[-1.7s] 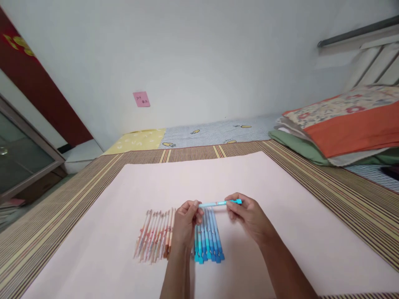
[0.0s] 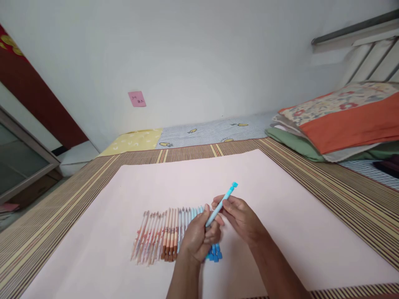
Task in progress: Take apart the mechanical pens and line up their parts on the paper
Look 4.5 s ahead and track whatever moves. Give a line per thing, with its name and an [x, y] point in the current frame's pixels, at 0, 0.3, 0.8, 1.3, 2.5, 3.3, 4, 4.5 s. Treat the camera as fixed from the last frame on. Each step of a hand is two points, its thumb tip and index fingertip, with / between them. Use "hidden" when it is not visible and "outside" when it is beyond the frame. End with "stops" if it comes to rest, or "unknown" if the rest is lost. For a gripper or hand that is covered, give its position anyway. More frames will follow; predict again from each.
turquoise pen upper barrel: [229, 192] [231, 191] [231, 193] [231, 193] [235, 193] [234, 197] [225, 198] [219, 201]
pale turquoise pen lower barrel: [213, 216] [218, 206] [213, 205] [213, 205] [213, 205] [209, 206] [205, 219] [203, 224]
white pen refill: hidden hidden hidden hidden hidden [218, 198] [211, 223] [211, 228]
left hand: [208, 203]/[220, 222] [214, 204]/[216, 214] [208, 201]/[213, 214] [207, 201]/[209, 215] stops
right hand: [222, 199]/[215, 201] [223, 195]/[217, 198] [221, 196]/[216, 197] [220, 197]/[214, 198] [223, 195]/[221, 194] [229, 194]/[228, 196] [214, 200]/[213, 200] [206, 205]/[206, 202]

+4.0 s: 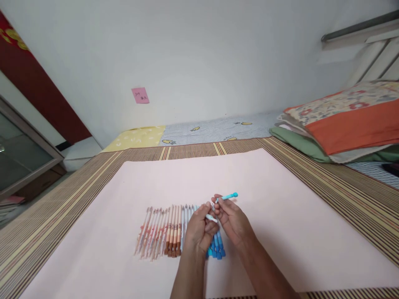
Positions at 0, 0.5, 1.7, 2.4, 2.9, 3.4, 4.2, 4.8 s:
turquoise pen upper barrel: [229, 196] [223, 199] [222, 201] [213, 208] [212, 214] [223, 200] [241, 192] [232, 195]
pale turquoise pen lower barrel: [209, 217] [207, 221] [211, 226] [203, 221] [195, 215] [195, 200] [196, 200] [201, 199]
white pen refill: [215, 220] [214, 226] [225, 239] [215, 231] [208, 220] [209, 201] [218, 193] [217, 197]
left hand: [212, 201]/[211, 210] [212, 201]/[211, 213] [213, 204]/[210, 210] [204, 201]/[201, 205] [190, 195]/[187, 201] [198, 201]/[195, 198] [191, 200]/[191, 202] [205, 200]/[203, 196]
right hand: [218, 198]/[217, 198] [210, 202]/[209, 199] [212, 202]/[208, 202] [215, 198]/[210, 199] [209, 203]/[206, 214] [213, 200]/[213, 201] [233, 189]/[232, 194] [224, 192]/[223, 198]

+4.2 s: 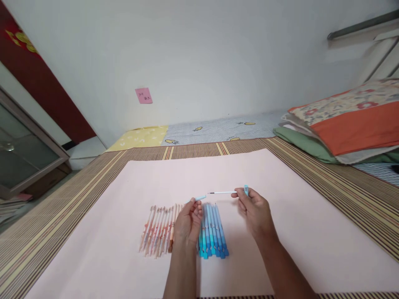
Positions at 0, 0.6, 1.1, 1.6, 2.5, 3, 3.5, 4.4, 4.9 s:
turquoise pen upper barrel: [246, 191] [236, 194] [229, 197] [236, 192] [246, 184] [257, 161] [252, 161] [256, 175] [262, 224]
pale turquoise pen lower barrel: [200, 199] [206, 197] [204, 200] [208, 200] [235, 180] [250, 163] [246, 165] [248, 163] [248, 163]
white pen refill: [222, 193] [221, 197] [213, 197] [219, 201] hidden hidden hidden [256, 161] [256, 161]
left hand: [196, 199]/[195, 201] [209, 199]/[207, 195] [205, 195]/[205, 195] [211, 197]/[210, 197] [214, 198]/[211, 197] [205, 197]/[205, 197] [207, 198]/[207, 197] [203, 198]/[204, 196] [199, 197]/[201, 196]
right hand: [237, 188]/[236, 193] [229, 192]/[227, 198] [221, 195]/[219, 195] unknown

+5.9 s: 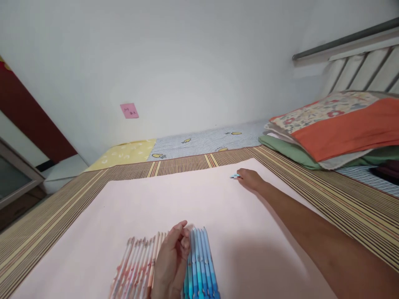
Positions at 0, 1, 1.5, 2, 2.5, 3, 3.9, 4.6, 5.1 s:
turquoise pen upper barrel: [236, 176] [243, 179] [242, 178] [244, 178] stops
left hand: [182, 225]/[186, 222] [184, 225]/[187, 223] [184, 224]/[188, 223] [186, 225]/[188, 223] [185, 224]/[187, 223] [186, 224]/[189, 223] [160, 224]/[161, 220] [143, 230]/[142, 227] [146, 231]/[145, 227]
right hand: [238, 177]/[239, 179] [247, 179]/[244, 179] [248, 177]/[245, 177] [236, 176]/[233, 176] [225, 178]/[223, 181] [242, 178]/[239, 180] [251, 186]/[247, 187] [218, 236]/[218, 238] [215, 255]/[220, 262]

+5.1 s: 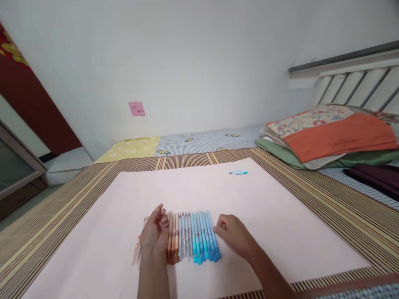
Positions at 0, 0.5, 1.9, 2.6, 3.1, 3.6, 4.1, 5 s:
blue pen upper barrel: [216, 246] [221, 245] [234, 196] [237, 196] [234, 196] stops
pale blue pen lower barrel: [210, 222] [213, 223] [218, 213] [222, 212] [220, 208] [212, 211] [216, 209] [216, 207]
left hand: [162, 208]/[161, 206] [166, 207]/[166, 205] [220, 215]/[216, 215] [220, 213]/[218, 220] [217, 208]/[221, 216] [219, 210]/[215, 212] [213, 205]/[216, 218] [213, 205]/[212, 215]
right hand: [217, 228]/[221, 232] [220, 238]/[220, 237] [224, 201]/[222, 205] [226, 202]/[224, 207] [224, 200]/[219, 204] stops

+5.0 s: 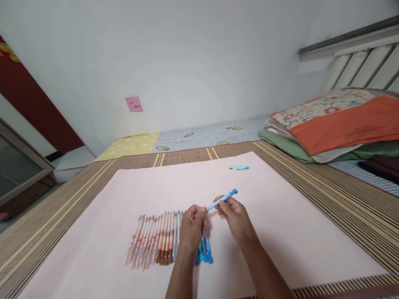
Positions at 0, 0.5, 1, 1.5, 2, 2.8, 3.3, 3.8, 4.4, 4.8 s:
blue pen upper barrel: [229, 195] [230, 194] [233, 194] [238, 199] [231, 202] [247, 201] [247, 202] [247, 200] [251, 198] [253, 200]
pale blue pen lower barrel: [212, 206] [212, 207] [212, 208] [209, 208] [208, 208] [202, 207] [201, 207] [202, 207] [207, 209] [209, 209]
left hand: [207, 205]/[207, 215] [205, 204]/[207, 217] [207, 209]/[202, 217] [206, 209]/[201, 215] [206, 208]/[202, 211] [202, 209]/[198, 207] [199, 211]/[197, 207] [201, 210]/[198, 208] [204, 211]/[203, 210] [205, 212]/[205, 210]
right hand: [219, 200]/[216, 200] [220, 199]/[217, 199] [225, 196]/[222, 195] [230, 197]/[230, 195] [219, 198]/[216, 198] [235, 192]/[232, 192] [235, 192]/[233, 192] [234, 190]/[231, 191] stops

